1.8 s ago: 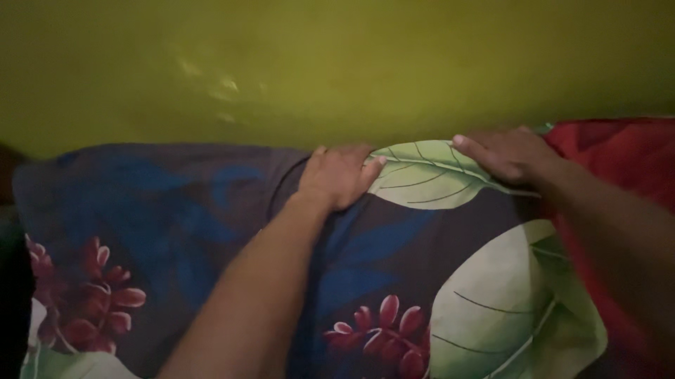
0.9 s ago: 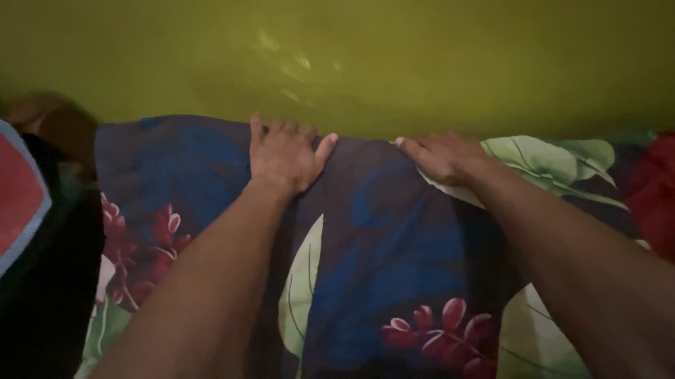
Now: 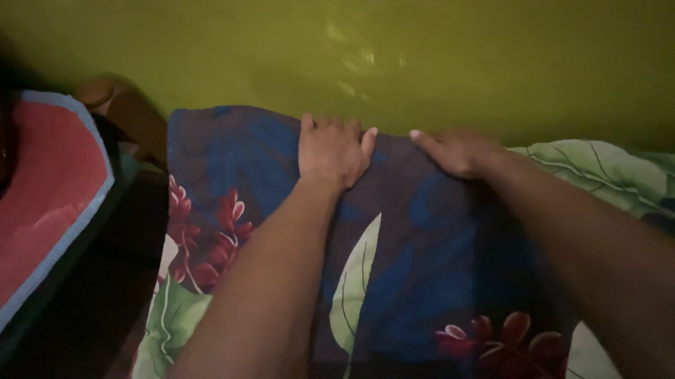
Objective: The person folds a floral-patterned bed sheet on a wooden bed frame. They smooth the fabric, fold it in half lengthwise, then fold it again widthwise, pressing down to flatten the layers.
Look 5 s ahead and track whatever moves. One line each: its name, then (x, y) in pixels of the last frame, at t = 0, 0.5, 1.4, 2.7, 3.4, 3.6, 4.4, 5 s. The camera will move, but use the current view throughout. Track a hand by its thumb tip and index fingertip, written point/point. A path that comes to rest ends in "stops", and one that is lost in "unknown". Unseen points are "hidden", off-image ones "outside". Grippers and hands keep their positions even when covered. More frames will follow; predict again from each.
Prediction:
dark floral bed sheet: (427, 274) (424, 267) (423, 276) (402, 288) (390, 295) (385, 293) (389, 280) (423, 279)
left hand: (373, 129)/(350, 130) (370, 123)/(348, 125) (264, 148)/(242, 121) (247, 169)/(219, 139) (231, 140)/(217, 112) (227, 133)/(221, 114) (226, 144)/(215, 120) (304, 156)/(273, 104)
right hand: (412, 132)/(425, 139) (381, 119)/(388, 122) (300, 136)/(311, 128) (235, 132)/(250, 121) (229, 127)/(248, 115) (224, 120)/(243, 116) (227, 137)/(230, 98) (299, 136)/(304, 103)

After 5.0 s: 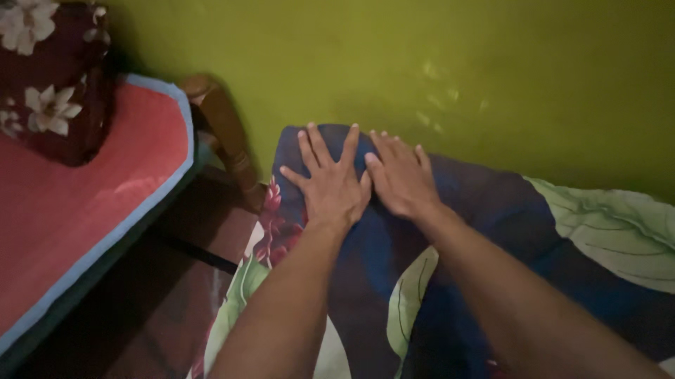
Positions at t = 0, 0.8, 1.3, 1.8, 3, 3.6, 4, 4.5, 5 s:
dark floral bed sheet: (464, 311) (464, 301) (461, 307) (455, 305) (435, 301) (420, 272) (417, 273) (411, 276) (413, 261)
left hand: (370, 173)/(353, 124) (379, 181)/(349, 130) (439, 224)/(421, 172) (443, 201)/(425, 162) (400, 233)/(387, 183) (369, 237)/(361, 195) (307, 209)/(280, 183) (315, 222)/(299, 203) (247, 206)/(226, 174)
right hand: (370, 155)/(377, 129) (380, 186)/(389, 142) (438, 173)/(447, 163) (441, 169)/(448, 164) (391, 206)/(392, 164) (376, 192)/(391, 143) (376, 194)/(391, 145) (368, 192)/(382, 146) (310, 240)/(306, 201)

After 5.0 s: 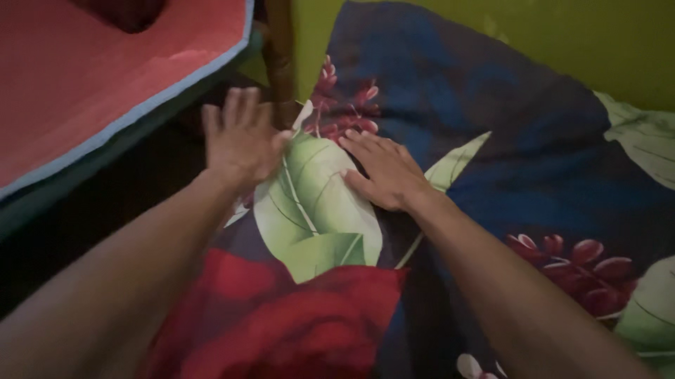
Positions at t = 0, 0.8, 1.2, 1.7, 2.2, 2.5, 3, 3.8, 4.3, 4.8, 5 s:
dark floral bed sheet: (448, 211) (441, 233) (449, 245) (447, 242) (442, 229) (440, 229) (437, 238) (441, 237) (437, 237) (446, 228) (448, 232)
left hand: (290, 131)/(270, 95) (343, 151)/(319, 128) (360, 168)/(333, 137) (362, 158)/(327, 137) (360, 149)/(328, 137) (363, 160)/(330, 138) (352, 161)/(329, 141) (378, 163)/(357, 125) (419, 142)/(430, 93) (462, 127)/(461, 90) (480, 120)/(485, 90)
right hand: (349, 175)/(348, 138) (361, 164)/(356, 149) (380, 191)/(367, 153) (358, 180)/(342, 144) (395, 152)/(395, 106) (391, 168)/(390, 126) (373, 173)/(367, 135) (407, 159)/(411, 117) (425, 137)/(433, 89) (491, 109)/(505, 82) (501, 117)/(504, 96)

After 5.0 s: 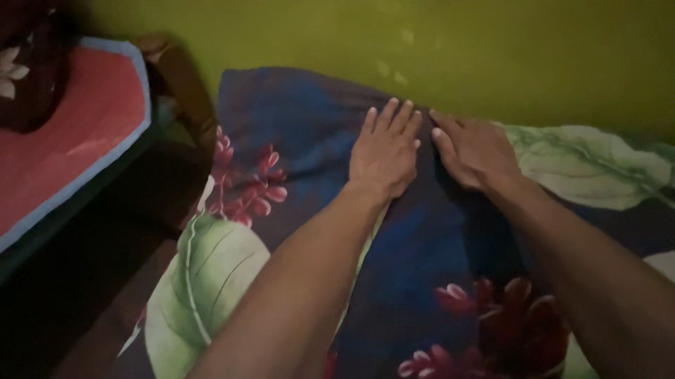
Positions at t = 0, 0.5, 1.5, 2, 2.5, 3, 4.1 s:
dark floral bed sheet: (417, 258) (421, 252) (430, 248) (405, 271) (396, 274) (402, 270) (416, 265)
left hand: (421, 143)/(419, 113) (430, 134)/(413, 141) (433, 126)/(413, 144) (423, 142)/(408, 165) (415, 148)/(404, 163) (416, 146)/(400, 165) (406, 150)/(364, 148)
right hand: (441, 135)/(441, 113) (458, 135)/(472, 141) (460, 135)/(471, 144) (450, 152)/(469, 163) (448, 154)/(471, 168) (438, 156)/(461, 163) (456, 163)/(464, 167)

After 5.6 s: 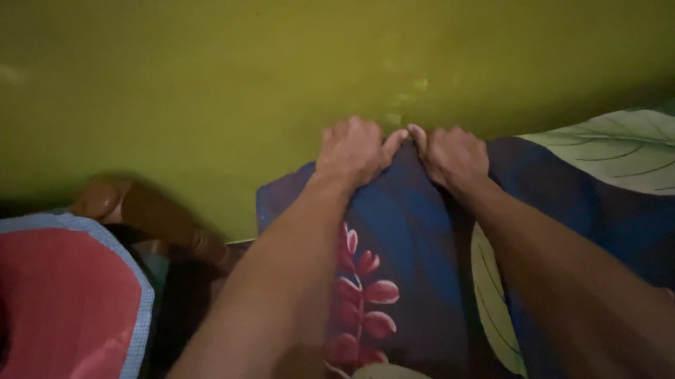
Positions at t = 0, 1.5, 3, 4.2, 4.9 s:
dark floral bed sheet: (496, 284) (477, 270) (470, 318) (474, 316) (482, 303)
left hand: (405, 134)/(374, 143) (413, 304)/(412, 261) (352, 342)/(372, 301) (355, 340)/(377, 296) (361, 339)/(381, 294)
right hand: (413, 127)/(436, 152) (415, 256)/(420, 209) (415, 264)/(426, 219) (418, 257)/(434, 212) (416, 253)/(427, 207)

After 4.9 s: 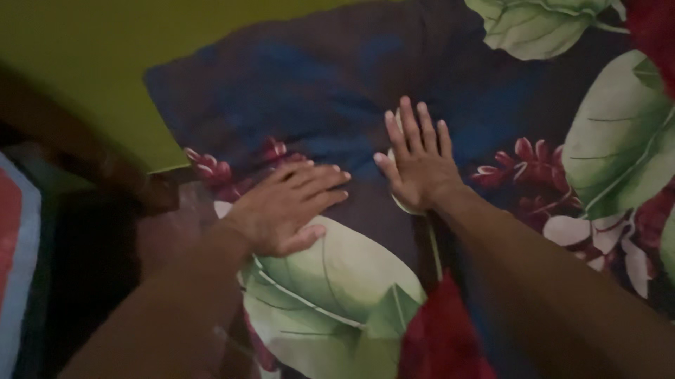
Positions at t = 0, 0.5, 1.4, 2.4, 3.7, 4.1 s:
dark floral bed sheet: (443, 195) (463, 187) (465, 152) (467, 141) (497, 164) (495, 156)
left hand: (321, 233)/(343, 190) (340, 201)/(341, 169) (342, 161)/(297, 131) (344, 142)/(266, 133) (370, 227)/(320, 192) (314, 228)/(250, 224)
right hand: (380, 156)/(393, 110) (377, 148)/(389, 98) (455, 111)/(466, 52) (445, 103)/(457, 43) (497, 130)/(494, 72) (467, 117)/(491, 57)

